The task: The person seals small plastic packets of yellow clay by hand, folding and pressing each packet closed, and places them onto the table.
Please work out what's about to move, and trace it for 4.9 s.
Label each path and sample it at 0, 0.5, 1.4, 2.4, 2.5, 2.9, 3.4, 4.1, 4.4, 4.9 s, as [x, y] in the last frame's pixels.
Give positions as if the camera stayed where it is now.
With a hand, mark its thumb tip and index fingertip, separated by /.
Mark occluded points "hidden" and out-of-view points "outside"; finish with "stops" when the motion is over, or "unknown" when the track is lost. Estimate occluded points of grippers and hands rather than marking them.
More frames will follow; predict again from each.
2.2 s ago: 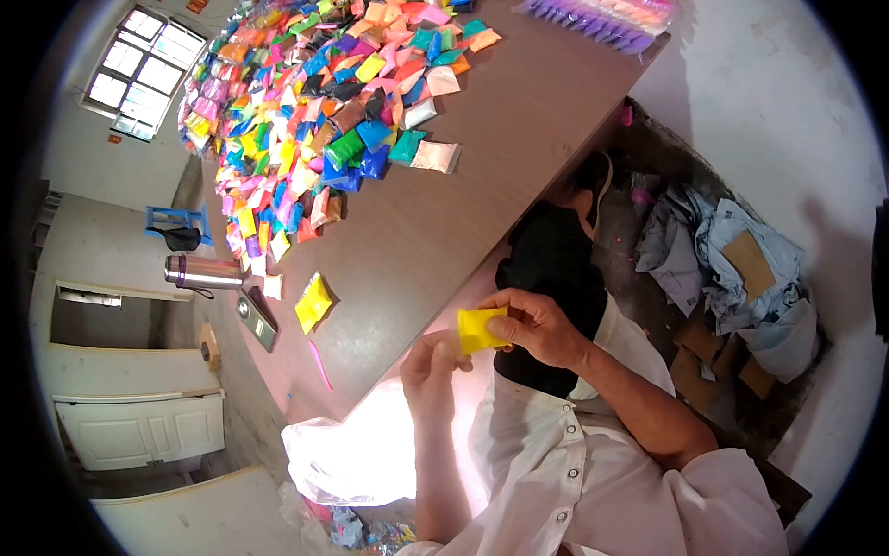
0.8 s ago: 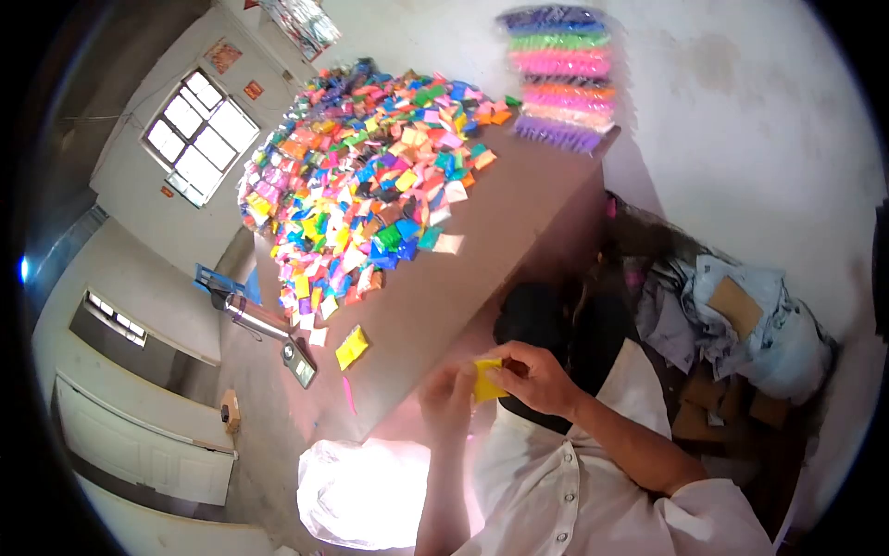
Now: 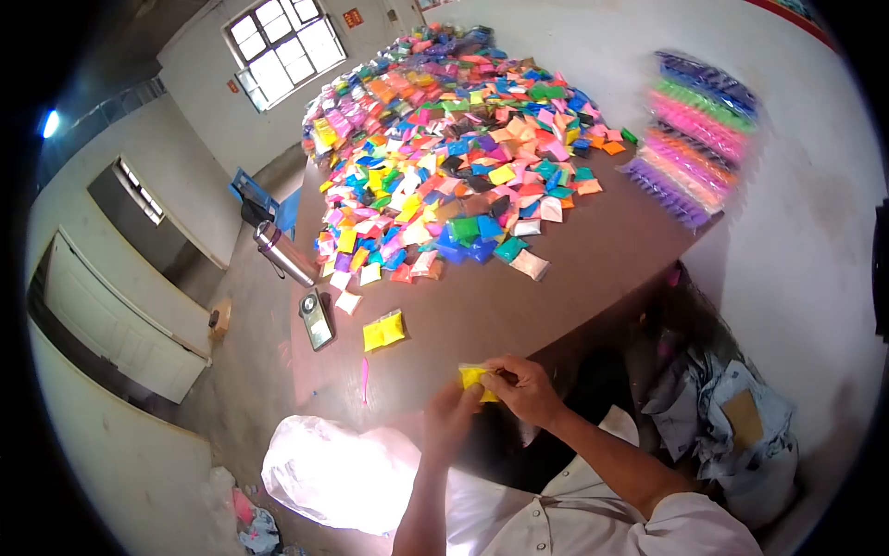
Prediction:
yellow clay packet: [478, 384] [447, 337] [445, 351] [449, 351] [449, 347] [445, 342] [439, 338] [437, 331] stops
left hand: [475, 387]/[478, 382] [446, 347]/[448, 345] [435, 345]/[436, 341] [432, 337]/[437, 342] [429, 333]/[435, 339] [426, 334]/[432, 340] [437, 338]/[441, 340] stops
right hand: [487, 378]/[485, 368] [450, 331]/[450, 321] [444, 341]/[443, 338] [446, 333]/[446, 332] [448, 331]/[448, 329] [445, 327]/[443, 324] [446, 329]/[440, 324] [446, 331]/[442, 321] stops

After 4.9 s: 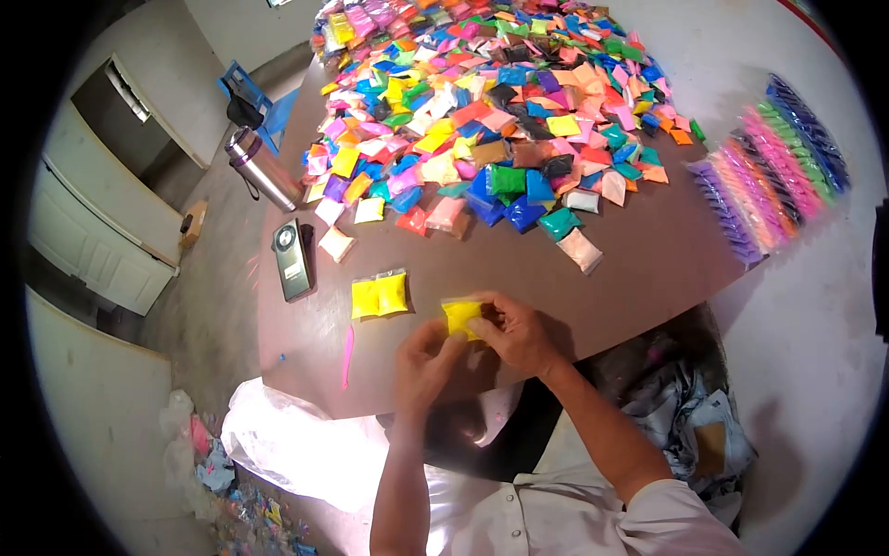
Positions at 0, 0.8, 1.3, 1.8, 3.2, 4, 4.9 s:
yellow clay packet: [463, 318] [463, 341] [465, 341] [464, 342] [468, 322] [471, 344] [442, 296]
left hand: [458, 333]/[457, 326] [455, 332]/[457, 329] [447, 329]/[451, 328] [449, 328]/[451, 325] [435, 351]/[443, 351] [402, 375]/[395, 372] [410, 376]/[394, 370]
right hand: [474, 323]/[469, 301] [471, 329]/[469, 323] [469, 330]/[466, 322] [468, 334]/[465, 322] [479, 315]/[477, 300] [471, 379]/[467, 336] [452, 316]/[442, 291]

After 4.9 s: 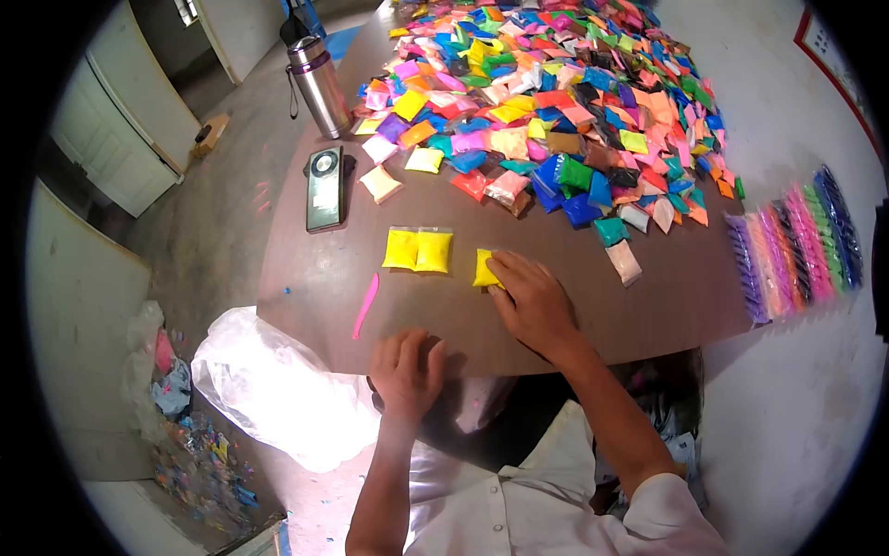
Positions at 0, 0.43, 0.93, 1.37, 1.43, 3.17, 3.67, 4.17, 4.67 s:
yellow clay packet: [489, 268] [464, 254] [460, 254] [468, 256] stops
yellow clay packet: hidden hidden hidden hidden hidden [683, 212] [527, 325] [496, 335] [491, 341]
left hand: [437, 344]/[423, 334] [436, 342]/[426, 331] [435, 343]/[427, 334] [437, 343]/[424, 334] [436, 344]/[423, 334] [445, 336]/[431, 319] [523, 354]/[512, 316] [492, 349]/[489, 331] [489, 345]/[488, 340]
right hand: [497, 291]/[495, 263] [473, 277]/[468, 248] [477, 279]/[471, 248] [485, 278]/[485, 245] [494, 277]/[494, 246] [689, 218]/[687, 219] [547, 318]/[548, 317] [512, 331]/[507, 318] [509, 334]/[504, 323]

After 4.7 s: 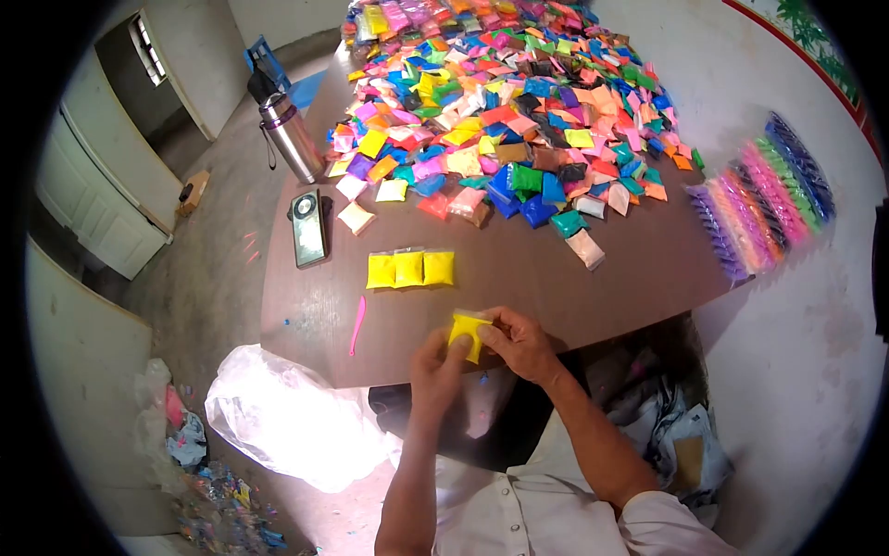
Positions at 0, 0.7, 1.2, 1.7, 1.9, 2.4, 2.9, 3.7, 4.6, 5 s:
left hand: [466, 340]/[466, 336] [461, 337]/[463, 339] [456, 330]/[460, 338] [461, 336]/[462, 338] [465, 338]/[464, 341] [465, 338]/[465, 339] [464, 341]/[465, 337] [464, 338]/[466, 338] [452, 334]/[455, 334] [449, 334]/[455, 338]
right hand: [483, 328]/[478, 320] [480, 337]/[478, 333] [478, 342]/[479, 333] [485, 331]/[481, 323] [486, 327]/[483, 322] [482, 330]/[483, 316] [489, 326]/[488, 314] [484, 334]/[481, 329] [473, 353]/[476, 339] [474, 357]/[474, 343]

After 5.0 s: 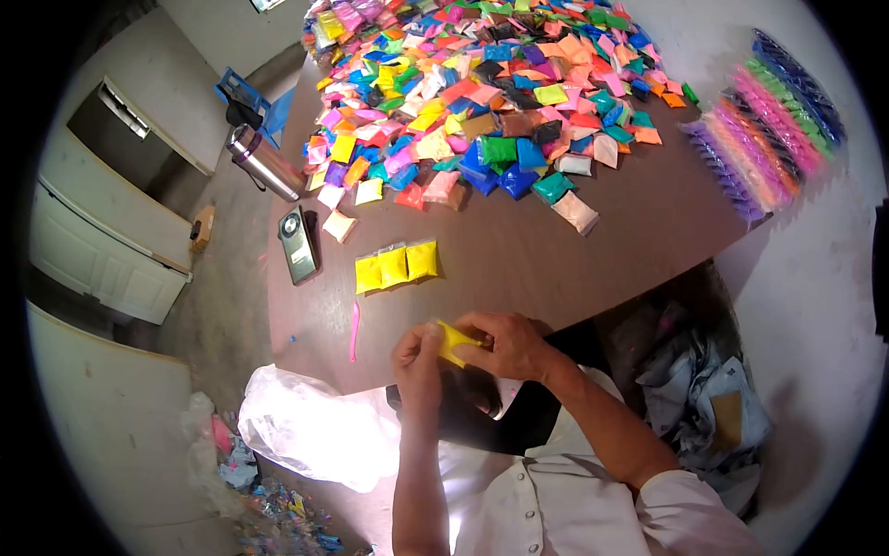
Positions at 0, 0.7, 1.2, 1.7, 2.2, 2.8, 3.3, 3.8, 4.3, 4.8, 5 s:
yellow clay packet: [456, 343] [459, 341] [459, 338] [457, 336] [459, 334] [471, 333] [471, 328] [468, 325] [468, 313] [471, 306] [472, 307]
left hand: [434, 329]/[443, 331] [432, 327]/[442, 331] [433, 325]/[445, 332] [428, 323]/[441, 333] [428, 328]/[438, 336] [445, 329]/[452, 330] [448, 328]/[456, 330] [458, 328]/[467, 331] [467, 328]/[471, 323] [463, 330]/[462, 319] [470, 336]/[461, 323]
right hand: [461, 349]/[462, 334] [461, 350]/[463, 334] [464, 345]/[464, 330] [464, 343]/[463, 331] [464, 343]/[461, 328] [464, 326]/[462, 319] [466, 312]/[470, 314] [474, 298]/[476, 310] [473, 293]/[470, 303] [483, 292]/[477, 289] [490, 300]/[486, 282]

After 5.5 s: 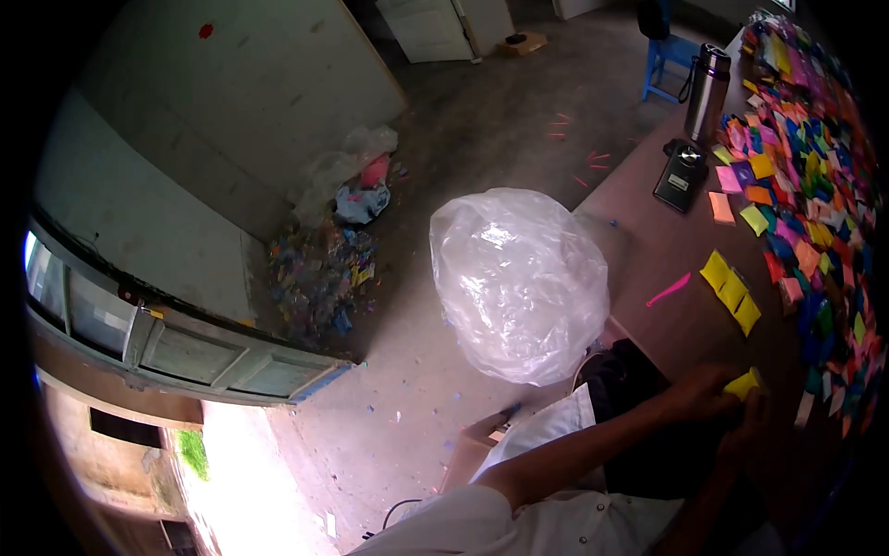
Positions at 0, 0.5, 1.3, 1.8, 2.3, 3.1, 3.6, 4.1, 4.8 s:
yellow clay packet: [745, 385] [739, 385] [730, 394] [728, 396] [727, 404] [729, 397] [728, 397] [724, 397] [744, 413]
left hand: [734, 403]/[738, 384] [735, 407]/[736, 393] [731, 391]/[727, 387] [730, 380]/[726, 384] [733, 377]/[728, 384] [733, 373]/[728, 379] [736, 374]/[731, 380] [733, 368]/[727, 381] [709, 333]/[706, 317]
right hand: [760, 391]/[752, 379] [751, 391]/[749, 382] [742, 396]/[741, 387] [741, 397]/[739, 390] [741, 397]/[739, 391] [735, 399]/[740, 393] [733, 398]/[737, 391] [728, 399]/[734, 391] [748, 418]/[754, 412]

